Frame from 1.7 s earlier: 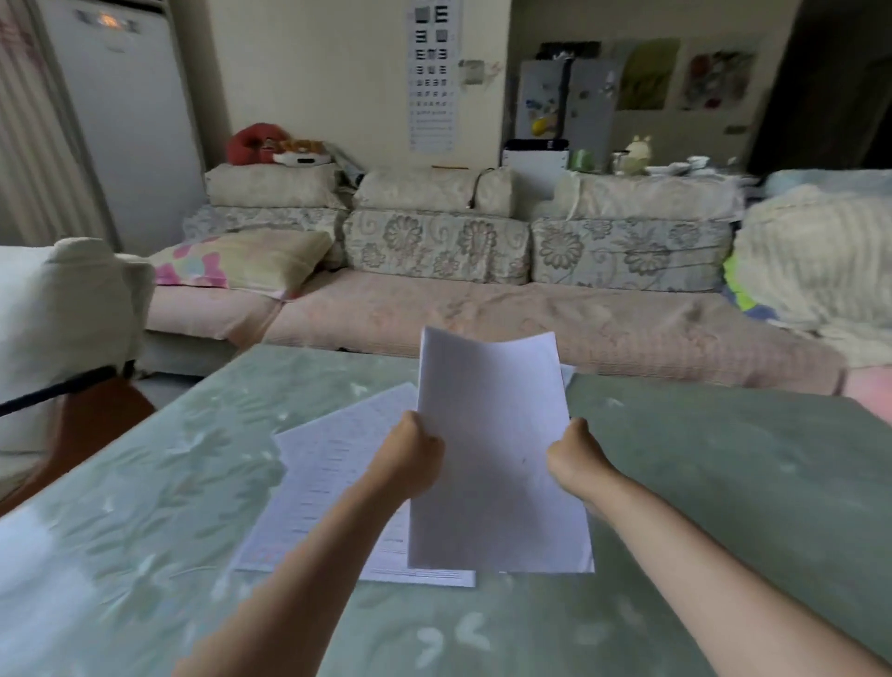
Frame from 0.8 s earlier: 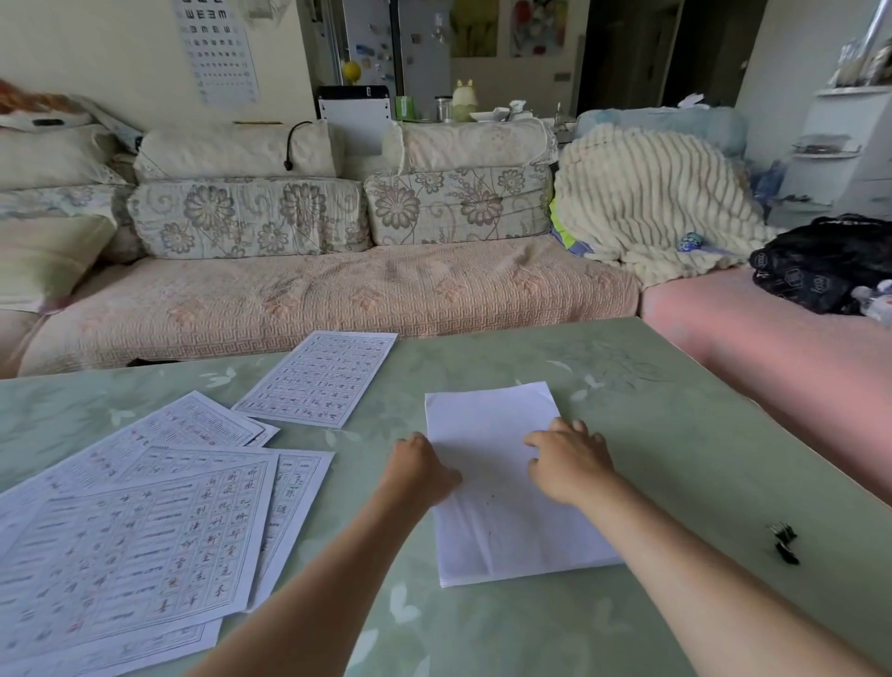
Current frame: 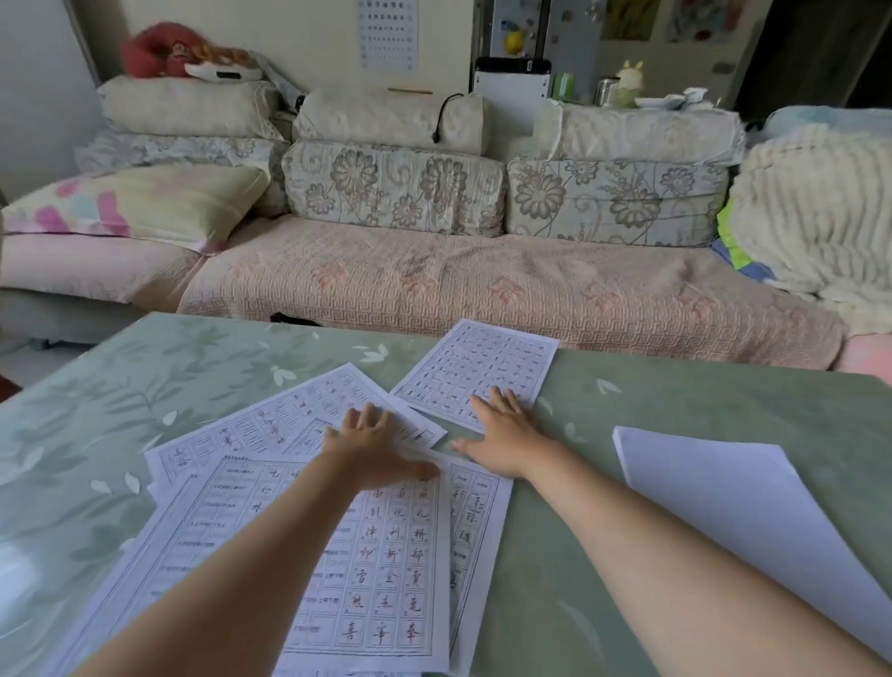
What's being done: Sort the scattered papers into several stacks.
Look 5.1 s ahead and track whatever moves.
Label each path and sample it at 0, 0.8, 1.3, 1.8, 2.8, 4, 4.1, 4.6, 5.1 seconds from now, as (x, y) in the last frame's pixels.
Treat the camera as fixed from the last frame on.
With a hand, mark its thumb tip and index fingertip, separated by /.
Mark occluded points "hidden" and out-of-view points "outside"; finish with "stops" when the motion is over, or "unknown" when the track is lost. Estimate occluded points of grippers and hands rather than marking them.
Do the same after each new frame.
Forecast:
printed worksheet: (481, 370) (524, 388) (330, 523) (230, 570) (256, 593) (193, 564) (182, 583) (326, 603) (370, 644)
bunch of printed worksheets: (307, 537) (294, 556) (214, 529) stops
left hand: (438, 466)/(389, 406) (404, 494)/(376, 436) (267, 538)/(271, 539) (167, 672)/(177, 671) outside/(286, 567) (106, 614)/(91, 585) (94, 624)/(67, 598) (221, 641)/(167, 587) (336, 640)/(293, 538)
right hand: (451, 440)/(475, 392) (538, 426)/(520, 424) (453, 574)/(396, 574) (338, 573)/(380, 499) (310, 575)/(352, 472) (386, 600)/(358, 541) (382, 621)/(369, 551) (436, 540)/(440, 524) (441, 574)/(460, 520)

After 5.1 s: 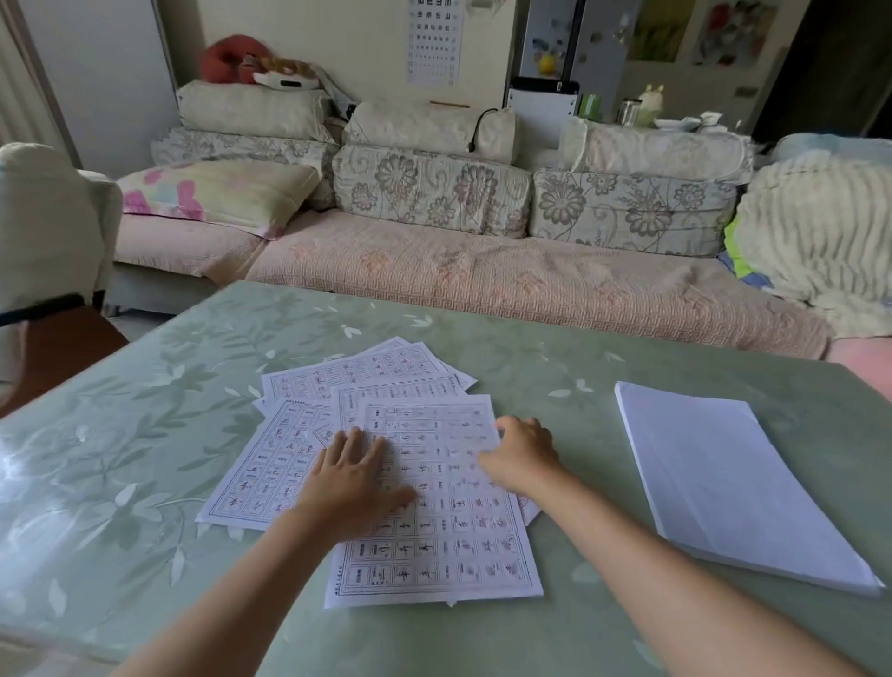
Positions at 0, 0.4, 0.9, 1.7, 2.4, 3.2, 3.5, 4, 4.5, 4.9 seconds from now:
printed worksheet: (432, 498) (418, 492) (453, 405) (527, 400) (530, 375) (540, 379) (561, 385) (690, 470) (679, 474) (699, 444)
left hand: (416, 481)/(379, 426) (400, 477)/(355, 427) (399, 392)/(371, 385) (496, 361)/(467, 333) (481, 350)/(464, 363) (496, 380)/(485, 388) (513, 384)/(508, 394) (626, 441)/(648, 443) (648, 437)/(621, 407) (545, 423)/(537, 406)
right hand: (485, 452)/(496, 426) (468, 467)/(481, 458) (508, 415)/(506, 401) (600, 365)/(623, 347) (635, 347)/(652, 347) (627, 386)/(637, 385) (665, 392)/(676, 402) (802, 459)/(782, 450) (775, 467)/(790, 457) (611, 422)/(601, 421)

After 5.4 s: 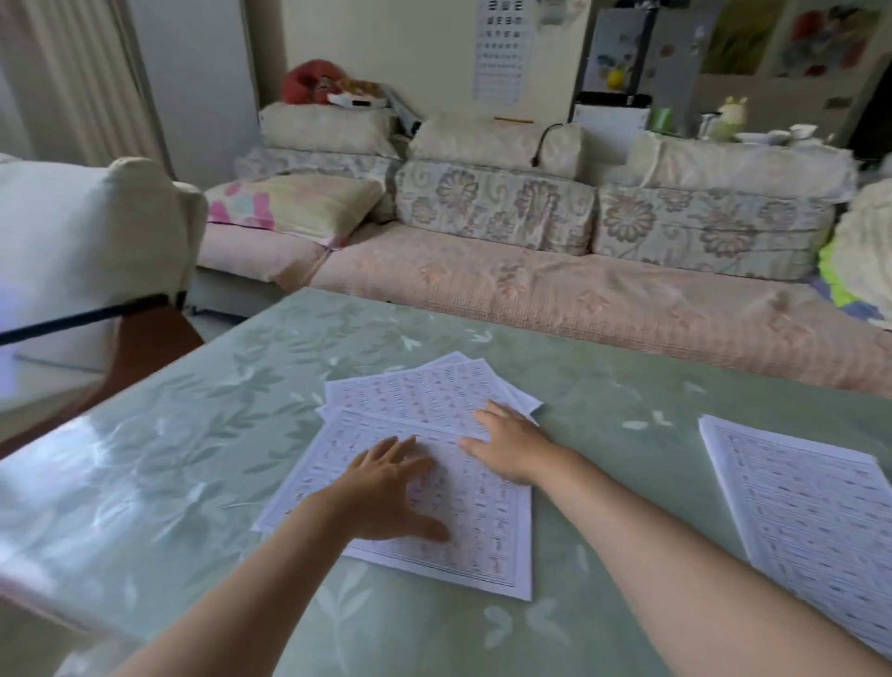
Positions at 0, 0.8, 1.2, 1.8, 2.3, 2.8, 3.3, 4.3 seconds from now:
bunch of printed worksheets: (418, 482) (402, 504) (419, 500) (439, 496) (444, 495) (516, 387) (599, 406) (840, 525)
left hand: (452, 537)/(433, 451) (443, 520)/(432, 430) (466, 505)/(449, 423) (460, 514)/(421, 438) (463, 507)/(426, 431) (468, 372)/(436, 379) (565, 380)/(535, 358) (758, 476)/(756, 463)
right hand: (458, 438)/(475, 407) (423, 401)/(430, 372) (463, 410)/(474, 405) (451, 445)/(488, 419) (486, 460)/(488, 446) (573, 420)/(576, 402) (681, 426)/(705, 390) outside

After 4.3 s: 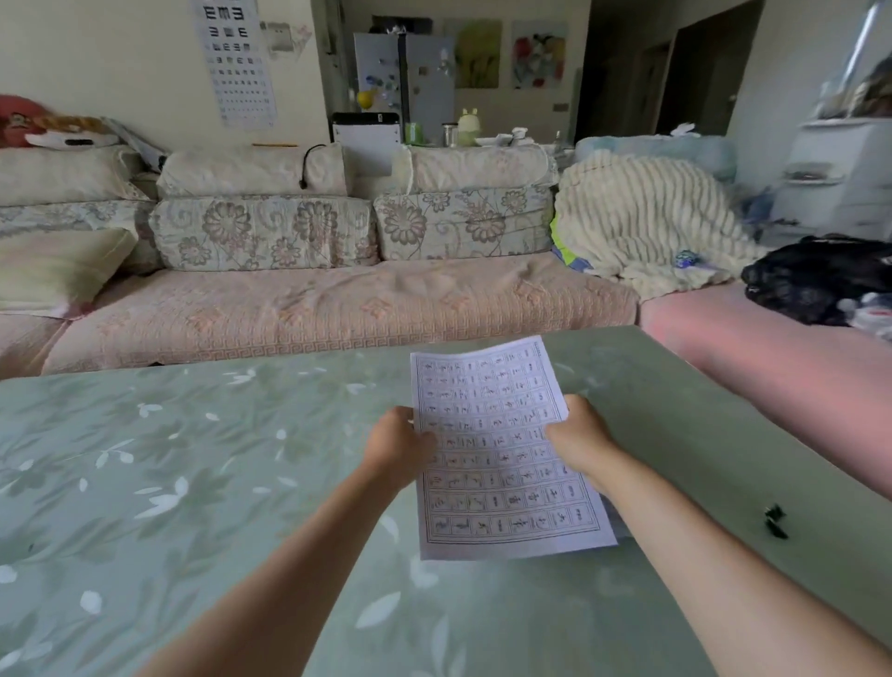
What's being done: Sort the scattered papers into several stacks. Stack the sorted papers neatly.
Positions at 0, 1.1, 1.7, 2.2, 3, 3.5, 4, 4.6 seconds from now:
bunch of printed worksheets: (499, 449) (471, 489) (463, 487) stops
black binder clip: (775, 514) (775, 514) (785, 519) (723, 503) (692, 504) (477, 458) (289, 487) (249, 492)
black binder clip: (776, 530) (776, 530) hidden hidden hidden hidden (266, 505) (232, 516)
left hand: (426, 436)/(433, 424) (420, 468)/(400, 449) (729, 509)/(726, 475) (693, 497)/(698, 472) (682, 519)/(674, 514) (465, 453)/(460, 460) (271, 485)/(274, 493) (209, 507)/(236, 489)
right hand: (552, 426)/(536, 418) (552, 476)/(535, 469) (800, 528)/(755, 484) (709, 525)/(690, 494) (671, 525)/(671, 520) (478, 465)/(481, 448) (301, 484)/(298, 480) (264, 485)/(252, 484)

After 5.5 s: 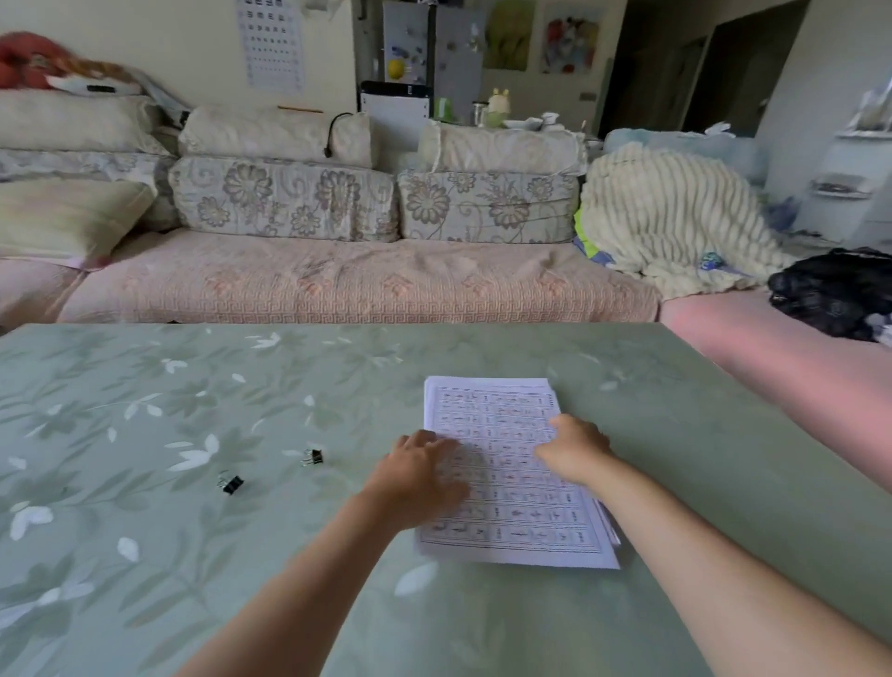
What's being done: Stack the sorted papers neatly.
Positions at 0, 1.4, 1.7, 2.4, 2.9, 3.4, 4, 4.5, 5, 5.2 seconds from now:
thick stack of white paper: (505, 468) (417, 381) (439, 377) (434, 395) (446, 393) (437, 392) (437, 394) (395, 419) (332, 480) (336, 471)
left hand: (467, 481)/(456, 436) (367, 371)/(346, 343) (385, 365)/(360, 333) (364, 243)/(341, 244) (365, 218)/(347, 250) (368, 358)/(361, 340) (371, 400)/(359, 389) (350, 350)/(344, 321) (329, 400)/(346, 355) (240, 425)/(241, 396)
right hand: (545, 449)/(553, 434) (486, 388)/(487, 351) (503, 371)/(514, 330) (487, 366)/(501, 324) (501, 361)/(504, 321) (502, 360)/(503, 330) (500, 372)/(502, 344) (529, 356)/(612, 285) (447, 408)/(438, 387) (453, 408)/(442, 392)

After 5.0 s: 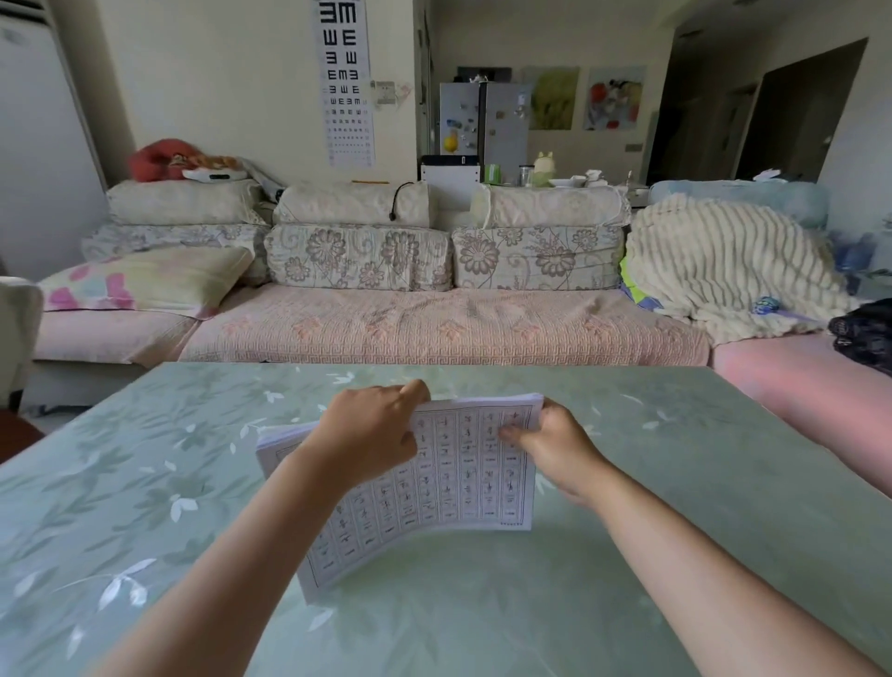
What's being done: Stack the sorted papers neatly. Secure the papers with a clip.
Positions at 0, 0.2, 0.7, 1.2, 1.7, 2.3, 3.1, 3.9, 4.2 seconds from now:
thick stack of white paper: (415, 477) (418, 472) (418, 463) (418, 475) (430, 479) (271, 554) (260, 568) (274, 565) (273, 561)
black binder clip: hidden hidden hidden hidden hidden (384, 466) (400, 442) (325, 453) (348, 444)
left hand: (413, 418)/(425, 386) (351, 433)/(351, 413) (334, 420)/(323, 407) (330, 438)/(313, 414) (459, 409)/(462, 390) (283, 463)/(310, 440) (277, 482)/(303, 460) (304, 478)/(327, 460) (300, 476)/(333, 455)
right hand: (500, 430)/(493, 414) (505, 431)/(497, 418) (509, 426)/(503, 405) (509, 442)/(496, 419) (507, 444)/(494, 426) (363, 480)/(361, 472) (398, 447)/(385, 434) (329, 463)/(325, 452) (353, 442)/(347, 432)

